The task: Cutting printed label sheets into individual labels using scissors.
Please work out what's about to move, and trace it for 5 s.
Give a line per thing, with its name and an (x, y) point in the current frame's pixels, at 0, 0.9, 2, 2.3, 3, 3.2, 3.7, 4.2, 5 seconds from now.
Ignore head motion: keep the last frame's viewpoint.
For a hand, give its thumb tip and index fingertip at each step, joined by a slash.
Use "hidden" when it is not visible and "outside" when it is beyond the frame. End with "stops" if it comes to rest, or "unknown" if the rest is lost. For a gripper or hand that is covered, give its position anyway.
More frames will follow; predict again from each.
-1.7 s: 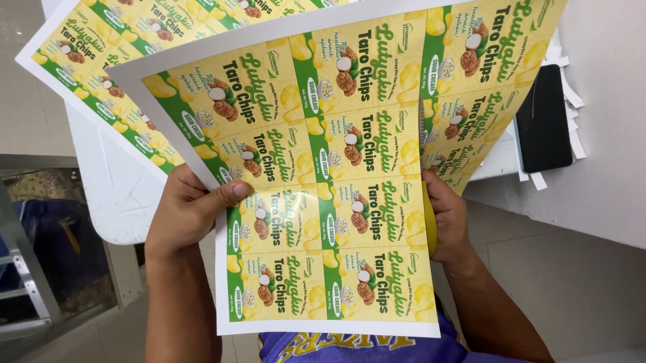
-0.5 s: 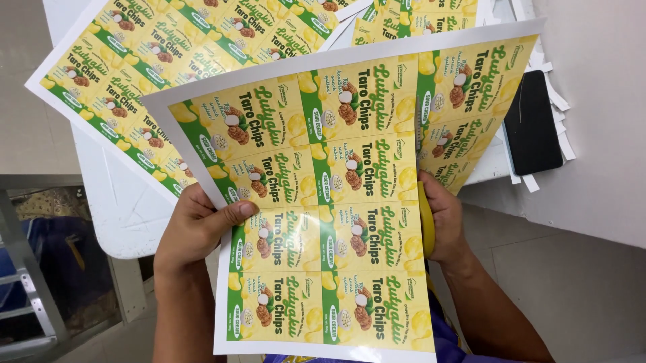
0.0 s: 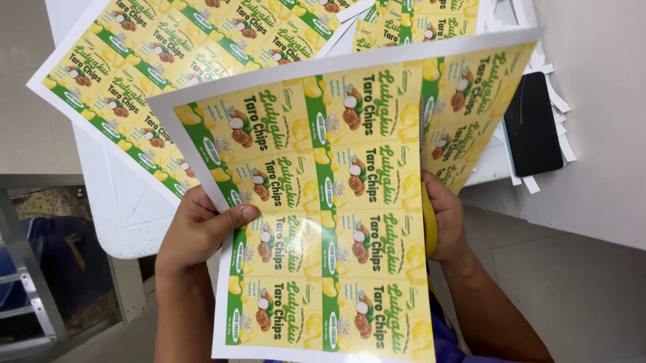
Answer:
yellow-handled scissors: (428, 204) (428, 189) (437, 207) (490, 214) (410, 196) (405, 200) (446, 301) (416, 298) (394, 272)
taro chips label sheet: (328, 197) (328, 200) (314, 253) (310, 263) (285, 182) (269, 178) (223, 126) (336, 145) (345, 159)
left hand: (255, 207)/(261, 189) (252, 211)/(259, 192) (248, 258)/(252, 238) (245, 265)/(243, 250) (225, 254)/(208, 218) (208, 246)/(190, 221) (105, 145)/(56, 125) (180, 115)/(148, 98) (207, 122)/(196, 135)
right hand: (415, 205)/(403, 175) (413, 184)/(402, 155) (420, 222)/(408, 177) (472, 239)/(459, 195) (382, 235)/(402, 179) (375, 236)/(394, 179) (466, 354)/(410, 276) outside/(378, 260) (400, 329)/(364, 240)

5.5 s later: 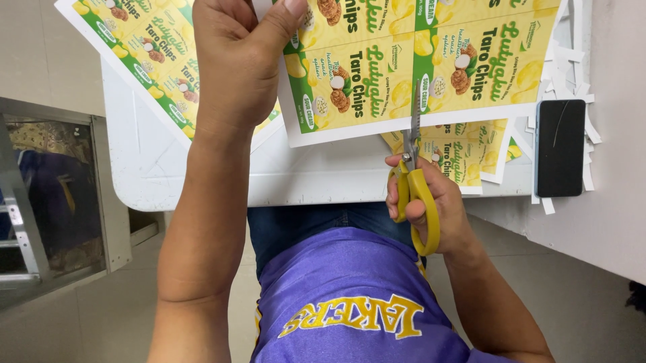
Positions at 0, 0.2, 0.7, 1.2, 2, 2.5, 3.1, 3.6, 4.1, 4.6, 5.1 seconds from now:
yellow-handled scissors: (415, 176) (413, 176) (414, 176) (415, 179) (419, 183) (420, 186) (417, 187) (423, 187) (422, 191) (423, 193) (427, 192)
taro chips label sheet: (409, 55) (409, 55) (411, 54) (412, 42) (419, 11) (424, 27) (422, 32) (426, 48) (426, 48) stops
left hand: outside/(287, 16) outside/(286, 17) outside/(289, 1) outside (309, 9)/outside (320, 31)/outside (319, 36)/outside (328, 57)/(321, 15) (327, 58)/(321, 18) (328, 59)/(324, 12) (342, 82)/(324, 15)
right hand: (414, 213)/(386, 162) (412, 211)/(387, 163) (409, 208)/(387, 164) (406, 208)/(390, 164) (416, 219)/(391, 170) (417, 211)/(390, 166) (412, 213)/(390, 170) (420, 210)/(397, 194) (414, 210)/(395, 187) (415, 208)/(400, 196) (419, 204)/(401, 199)

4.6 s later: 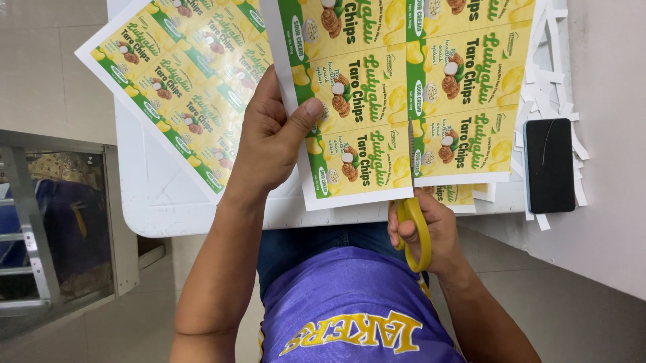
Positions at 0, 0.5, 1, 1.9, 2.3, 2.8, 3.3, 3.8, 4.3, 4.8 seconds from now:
yellow-handled scissors: (413, 216) (416, 215) (418, 207) (414, 210) (411, 211) (413, 220) (416, 214) (419, 202) (416, 217) (414, 218)
taro chips label sheet: (404, 91) (404, 94) (404, 94) (399, 94) (393, 92) (389, 96) (390, 96) (395, 85) (391, 111) (390, 114)
left hand: (318, 102)/(314, 62) (332, 121)/(314, 65) (331, 119)/(312, 63) (330, 119)/(310, 66) (323, 118)/(303, 69) (325, 118)/(304, 66) (328, 114)/(309, 63) (328, 121)/(312, 66) (328, 146)/(314, 96) (328, 147)/(313, 97)
right hand: (405, 230)/(393, 218) (409, 227)/(394, 221) (412, 225)/(395, 215) (407, 224)/(404, 195) (403, 225)/(417, 205) (406, 229)/(388, 188) (406, 207)/(391, 173) (405, 207)/(389, 168) (390, 232)/(393, 183) (401, 231)/(393, 181)

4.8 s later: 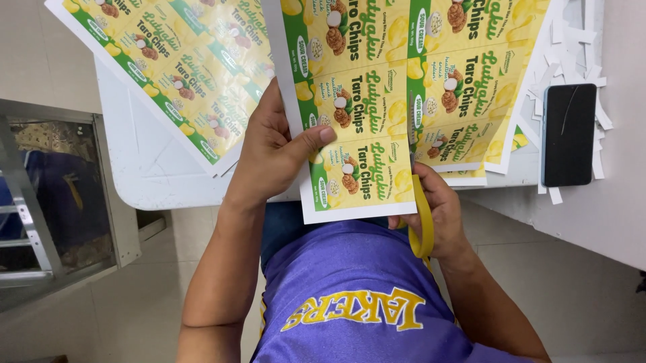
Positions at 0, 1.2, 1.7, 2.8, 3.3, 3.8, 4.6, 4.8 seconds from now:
yellow-handled scissors: (422, 205) (421, 207) (419, 208) (424, 198) (426, 197) (427, 187) stops
left hand: (332, 130)/(316, 72) (330, 129)/(315, 74) (327, 130)/(314, 74) (334, 142)/(322, 84) (320, 70)/(314, 22) (332, 87)/(327, 49) stops
right hand: (407, 219)/(400, 165) (408, 219)/(397, 165) (404, 218)/(393, 168) (396, 197)/(400, 159) (395, 202)/(407, 158) (420, 191)/(406, 156) (399, 193)/(407, 155) (396, 196)/(405, 154)

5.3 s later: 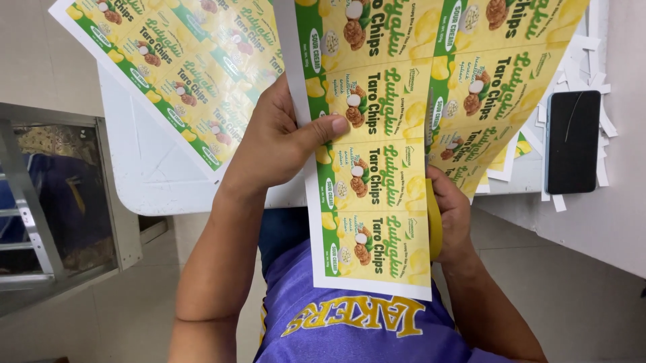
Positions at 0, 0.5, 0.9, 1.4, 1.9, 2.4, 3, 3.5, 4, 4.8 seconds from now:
taro chips label sheet: (416, 131) (415, 132) (415, 132) (421, 147) (420, 149) (418, 159) (418, 161) (410, 160) (409, 171) (405, 170)
left hand: (345, 121)/(341, 86) (343, 123)/(341, 87) (344, 125)/(341, 89) (353, 143)/(353, 107) (352, 145)/(353, 106) (355, 157)/(356, 123) (355, 161)/(356, 125) (353, 125)/(357, 93) (364, 126)/(363, 125) (364, 124)/(361, 124)
right hand: (401, 206)/(409, 165) (398, 210)/(411, 163) (400, 207)/(410, 164) (407, 201)/(410, 166) (404, 205)/(412, 163) (407, 204)/(413, 161) (407, 197)/(411, 163) (411, 202)/(410, 161) (419, 196)/(409, 158) (419, 199)/(407, 158)

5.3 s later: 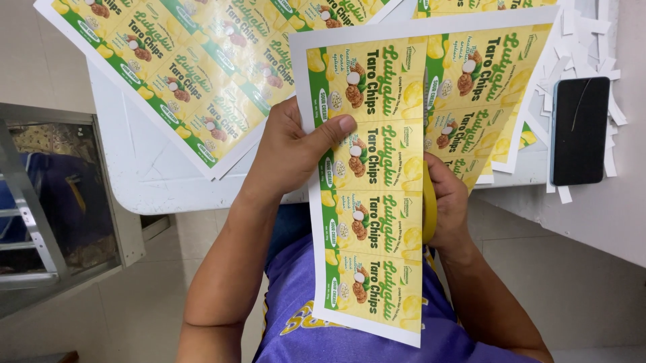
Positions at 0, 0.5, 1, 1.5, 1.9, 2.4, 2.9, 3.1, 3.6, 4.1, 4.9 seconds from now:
yellow-handled scissors: (428, 184) (431, 176) (433, 172) (434, 170) (431, 168) (429, 165) (430, 147) (425, 134) (527, 126) (434, 163) (460, 163)
taro chips label sheet: (404, 163) (405, 171) (407, 170) (406, 169) (402, 169) (393, 174) (367, 183) (365, 178) (300, 144) (344, 120) (370, 120)
taro chips label strip: hidden hidden hidden hidden hidden hidden (473, 108) (426, 151) stops
left hand: (359, 115)/(358, 116) (361, 124)/(361, 124) (363, 120)/(362, 125) (364, 114)/(362, 118) (363, 112)/(362, 116) (363, 113)/(361, 118) (365, 117)/(361, 123) (359, 111)/(351, 115) (275, 95)/(270, 78) (307, 77)/(312, 62) (348, 139)/(340, 109)
right hand: (409, 193)/(405, 150) (417, 180)/(404, 143) (417, 171)/(403, 140) (410, 168)/(402, 135) (404, 172)/(400, 134) (399, 171)/(396, 136) (404, 162)/(403, 125) (398, 153)/(398, 116) (538, 160)/(497, 112) (405, 193)/(419, 151) (421, 187)/(443, 151)

